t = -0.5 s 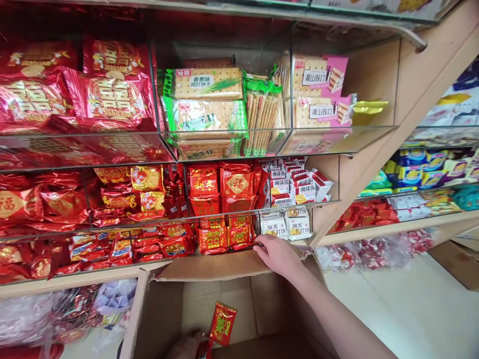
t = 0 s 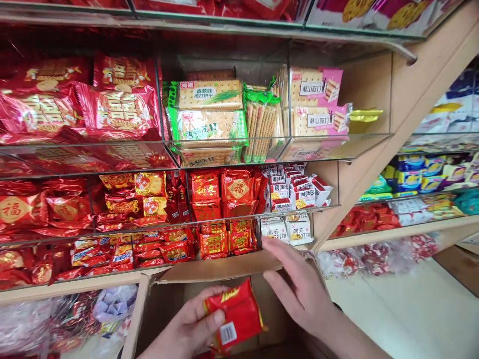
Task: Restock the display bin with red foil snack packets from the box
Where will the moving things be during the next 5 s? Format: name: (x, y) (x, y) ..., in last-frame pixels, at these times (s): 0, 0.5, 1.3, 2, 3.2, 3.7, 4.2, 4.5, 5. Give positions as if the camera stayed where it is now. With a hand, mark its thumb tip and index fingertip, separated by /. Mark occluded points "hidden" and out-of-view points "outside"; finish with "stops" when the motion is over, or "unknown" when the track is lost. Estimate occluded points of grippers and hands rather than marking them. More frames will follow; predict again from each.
red foil snack packet: (235, 316) (247, 277) (250, 266) (251, 233) (258, 230) (257, 232) (254, 232) (254, 230) (254, 235)
left hand: (224, 314)/(232, 296) (228, 272)/(235, 256) (252, 274)/(249, 263) (247, 234)/(244, 233) (256, 214)/(252, 213) (253, 213)/(250, 211) (247, 211)/(247, 210) (244, 210)/(245, 210) (250, 219)/(248, 218)
right hand: (275, 274)/(271, 242) (272, 286)/(259, 278) (264, 278)/(264, 273) (254, 252)/(256, 238) (261, 253)/(261, 251) (262, 252)/(261, 253) (259, 252)/(259, 255) stops

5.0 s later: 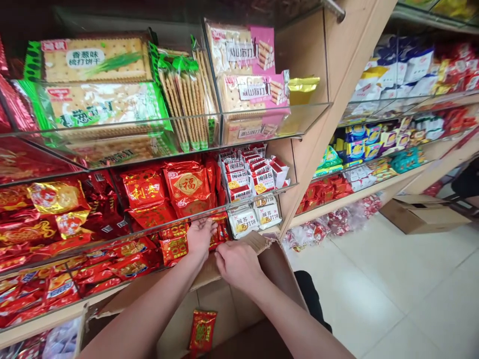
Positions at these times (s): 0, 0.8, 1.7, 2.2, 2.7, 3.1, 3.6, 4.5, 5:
red foil snack packet: (218, 231) (220, 227) (213, 230) (209, 232) (206, 234) (202, 236) (204, 233) (212, 229) (212, 229)
red foil snack packet: outside outside outside outside outside outside (190, 355) (209, 320) (207, 314)
left hand: (212, 215)/(209, 215) (214, 209)/(211, 202) (217, 208)/(216, 202) (195, 236)/(191, 226) (194, 227)/(196, 228) (187, 245)/(188, 235) unknown
right hand: (219, 251)/(223, 254) (220, 251)/(223, 255) (220, 251)/(222, 256) (215, 244)/(215, 235) (204, 234)/(207, 222) (207, 238)/(207, 226) (205, 246)/(195, 229) (201, 331)/(197, 295) (215, 320)/(222, 308)

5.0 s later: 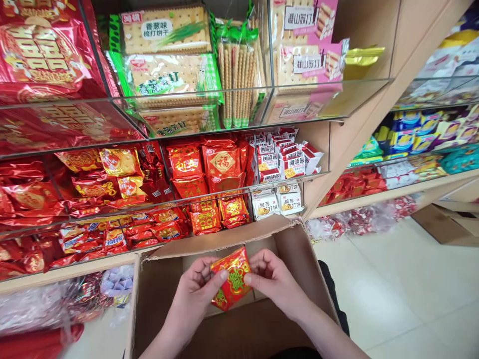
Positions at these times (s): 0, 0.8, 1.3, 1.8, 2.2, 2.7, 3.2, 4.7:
red foil snack packet: (231, 278) (279, 250) (278, 254) (272, 261) (271, 263) (268, 265) (265, 267) (244, 269)
left hand: (229, 275)/(224, 264) (229, 210)/(230, 199) (233, 210)/(230, 198) (223, 213)/(219, 211) (235, 214)/(224, 210) (232, 211)/(234, 200) (233, 214)/(234, 198) (246, 271)/(236, 258)
right hand: (249, 276)/(253, 269) (286, 258)/(285, 251) (286, 261)/(284, 254) (280, 266)/(278, 258) (280, 267)/(278, 263) (277, 268)/(276, 265) (275, 272)/(274, 270) (267, 265)/(266, 272)

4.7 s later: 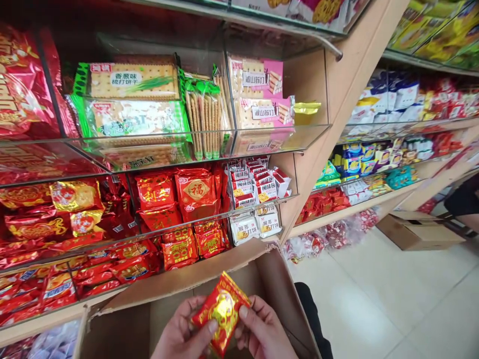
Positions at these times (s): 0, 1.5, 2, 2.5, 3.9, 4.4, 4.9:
red foil snack packet: (222, 312) (186, 246) (177, 247) (177, 246) (169, 251) stops
red foil snack packet: (204, 335) (204, 335) (204, 335) (204, 335) (204, 326) (206, 336) (206, 348)
left hand: (219, 319)/(210, 302) (198, 227)/(196, 225) (200, 224)/(197, 222) (202, 229)/(202, 229) outside/(212, 322) (184, 349)/(203, 321) outside/(211, 325)
right hand: (243, 307)/(244, 314) (223, 340)/(228, 345) unknown

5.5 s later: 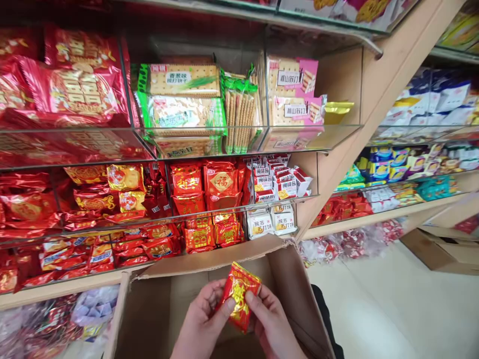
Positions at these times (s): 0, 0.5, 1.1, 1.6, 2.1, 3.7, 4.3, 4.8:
red foil snack packet: (239, 296) (223, 229) (224, 228) (225, 229) (226, 230) (226, 231) (221, 235) (222, 233)
left hand: (232, 296)/(228, 279) (220, 222)/(216, 226) (214, 215)/(215, 215) (219, 215)/(215, 212) (217, 217)/(217, 218) (127, 343)/(112, 311) (118, 357)/(110, 320) (228, 250)/(226, 246)
right hand: (249, 294)/(244, 291) (232, 251)/(226, 238) (235, 236)/(226, 222) (235, 235)/(227, 217) (235, 239)/(228, 217) (243, 250)/(243, 247) (228, 244)/(225, 227) (231, 222)/(227, 213)

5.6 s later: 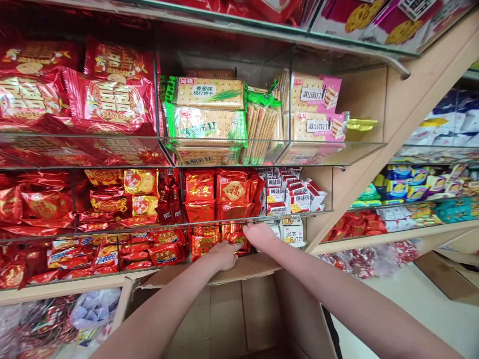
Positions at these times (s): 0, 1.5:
left hand: (238, 256)/(241, 246) (123, 349)/(121, 314)
right hand: (249, 232)/(247, 232) (309, 321)/(302, 305)

